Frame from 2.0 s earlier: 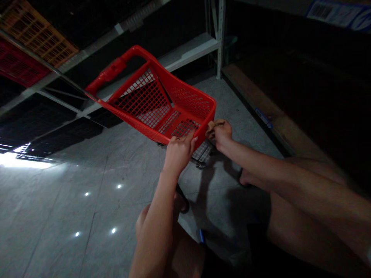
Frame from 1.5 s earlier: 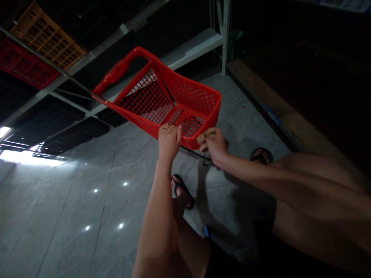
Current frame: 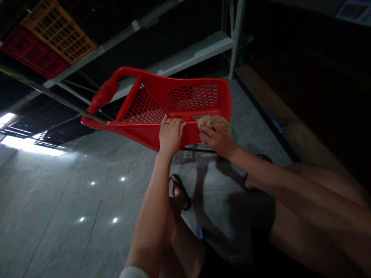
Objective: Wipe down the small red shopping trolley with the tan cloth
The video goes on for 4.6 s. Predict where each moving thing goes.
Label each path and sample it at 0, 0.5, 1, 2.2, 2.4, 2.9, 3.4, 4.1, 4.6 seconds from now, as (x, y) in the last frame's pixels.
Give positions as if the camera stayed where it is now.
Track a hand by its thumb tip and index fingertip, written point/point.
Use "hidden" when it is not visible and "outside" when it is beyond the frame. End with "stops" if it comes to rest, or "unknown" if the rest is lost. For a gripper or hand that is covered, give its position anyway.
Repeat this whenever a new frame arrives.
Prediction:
small red shopping trolley: (171, 112) (169, 116) (170, 116) (173, 118) (175, 118) (180, 116) (185, 116) (181, 118) (185, 116)
tan cloth: (212, 124) (216, 116) (225, 109) (200, 125) (199, 113) (195, 127) (201, 141) (188, 138) (186, 148)
left hand: (184, 122)/(185, 125) (194, 121)/(194, 124) (179, 121)/(181, 116) (169, 123)/(169, 126) (174, 123)/(174, 126) (180, 121)/(181, 123) (182, 124)/(182, 125) (150, 128)/(154, 129) (162, 122)/(166, 124)
right hand: (203, 135)/(197, 136) (211, 126)/(204, 125) (213, 123)/(207, 120) (196, 133)/(190, 130) (195, 124)/(189, 120) (195, 135)/(187, 134) (198, 149)/(193, 151) (186, 145)/(181, 146) (180, 156)/(177, 158)

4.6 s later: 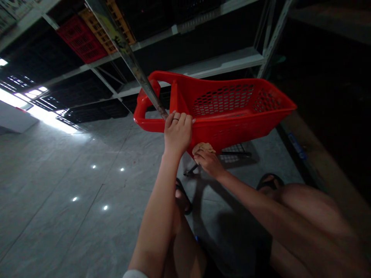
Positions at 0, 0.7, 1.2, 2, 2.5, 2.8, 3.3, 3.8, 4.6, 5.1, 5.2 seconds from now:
small red shopping trolley: (216, 117) (225, 121) (226, 119) (234, 127) (264, 154) (272, 166) (277, 181) (272, 168) (257, 168) (234, 154) (230, 155)
tan cloth: (203, 150) (197, 146) (198, 143) (191, 130) (172, 27) (223, 154) (237, 176) (224, 160) (255, 166) (278, 191) (294, 207)
left hand: (193, 119)/(193, 122) (168, 114)/(163, 94) (170, 106)/(168, 97) (180, 125)/(182, 123) (199, 149)/(199, 148) (206, 158)/(204, 159) (207, 170)/(209, 166) (180, 149)/(186, 155) (212, 172)/(213, 169) (214, 164)/(219, 165) (228, 170)/(229, 169)
right hand: (196, 157)/(192, 158) (198, 146)/(192, 145) (195, 148)/(189, 146) (188, 115)/(184, 112) unknown

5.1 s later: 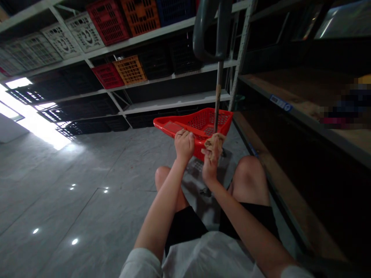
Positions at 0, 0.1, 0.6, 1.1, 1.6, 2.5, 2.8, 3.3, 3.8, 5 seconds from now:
tan cloth: (214, 144) (213, 141) (232, 130) (243, 119) (228, 116) (240, 110) (241, 116) (226, 121) (225, 121) (202, 134)
left hand: (190, 133)/(194, 140) (195, 134)/(198, 140) (187, 125)/(188, 123) (184, 129)/(181, 133) (184, 126)/(181, 134) (205, 132)/(200, 139) (201, 130)/(197, 137) (202, 130)/(198, 136) (203, 129)/(200, 135) (199, 134)/(202, 127)
right hand: (207, 151)/(212, 136) (206, 149)/(211, 133) (222, 135)/(220, 129) (229, 125)/(224, 117) (213, 124)/(210, 115) (238, 109)/(235, 113) (233, 124)/(226, 120) (217, 126)/(213, 129) (217, 127)/(209, 127) (219, 120)/(214, 128)

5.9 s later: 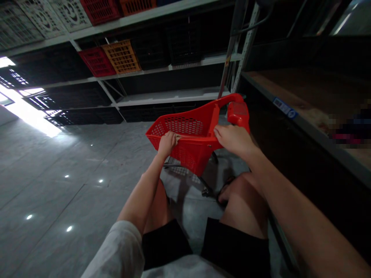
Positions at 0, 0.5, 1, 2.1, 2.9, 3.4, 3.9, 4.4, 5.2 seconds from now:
small red shopping trolley: (194, 137) (189, 138) (187, 137) (193, 127) (192, 124) (192, 122) (193, 121) (194, 127) (198, 127)
tan cloth: (210, 142) (200, 140) (200, 139) (220, 126) (205, 121) (187, 128) (202, 124) (164, 139) (177, 138)
right hand: (215, 131)/(216, 134) (225, 125)/(228, 131) (218, 124)/(221, 129) (230, 113)/(222, 113) unknown

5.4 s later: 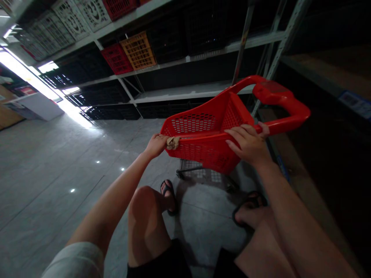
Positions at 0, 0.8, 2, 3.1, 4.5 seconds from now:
small red shopping trolley: (214, 133) (226, 132) (218, 128) (219, 124) (219, 123)
tan cloth: (173, 143) (218, 144) (221, 147) (226, 143) (221, 157)
left hand: (168, 143)/(171, 141) (202, 153)/(199, 153) (200, 149)/(194, 149) (195, 142)/(199, 143) (199, 156)/(197, 154)
right hand: (228, 138)/(225, 130) (232, 144)/(224, 138) (222, 148)/(226, 143) (217, 148)/(221, 143) (212, 161)/(216, 157)

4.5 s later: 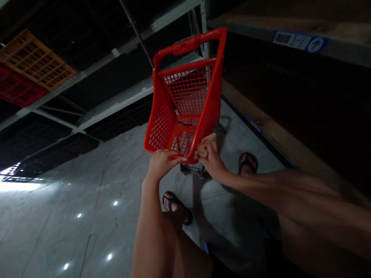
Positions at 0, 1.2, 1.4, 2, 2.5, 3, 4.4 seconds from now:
small red shopping trolley: (185, 112) (182, 113) (179, 112) (173, 110) (170, 110) stops
tan cloth: (206, 146) (217, 157) (220, 144) (214, 136) (202, 146) (203, 140) (203, 157)
left hand: (184, 158)/(181, 156) (185, 148)/(182, 150) (187, 145)/(183, 149) (183, 144)/(184, 141) (186, 145)/(186, 144) (190, 141)/(194, 139) (192, 139)/(195, 136)
right hand: (200, 154)/(201, 148) (211, 153)/(215, 152) (216, 146)/(221, 141) (212, 141)/(214, 134) (207, 149)/(203, 141) (204, 142)/(205, 135) (204, 155)/(198, 152)

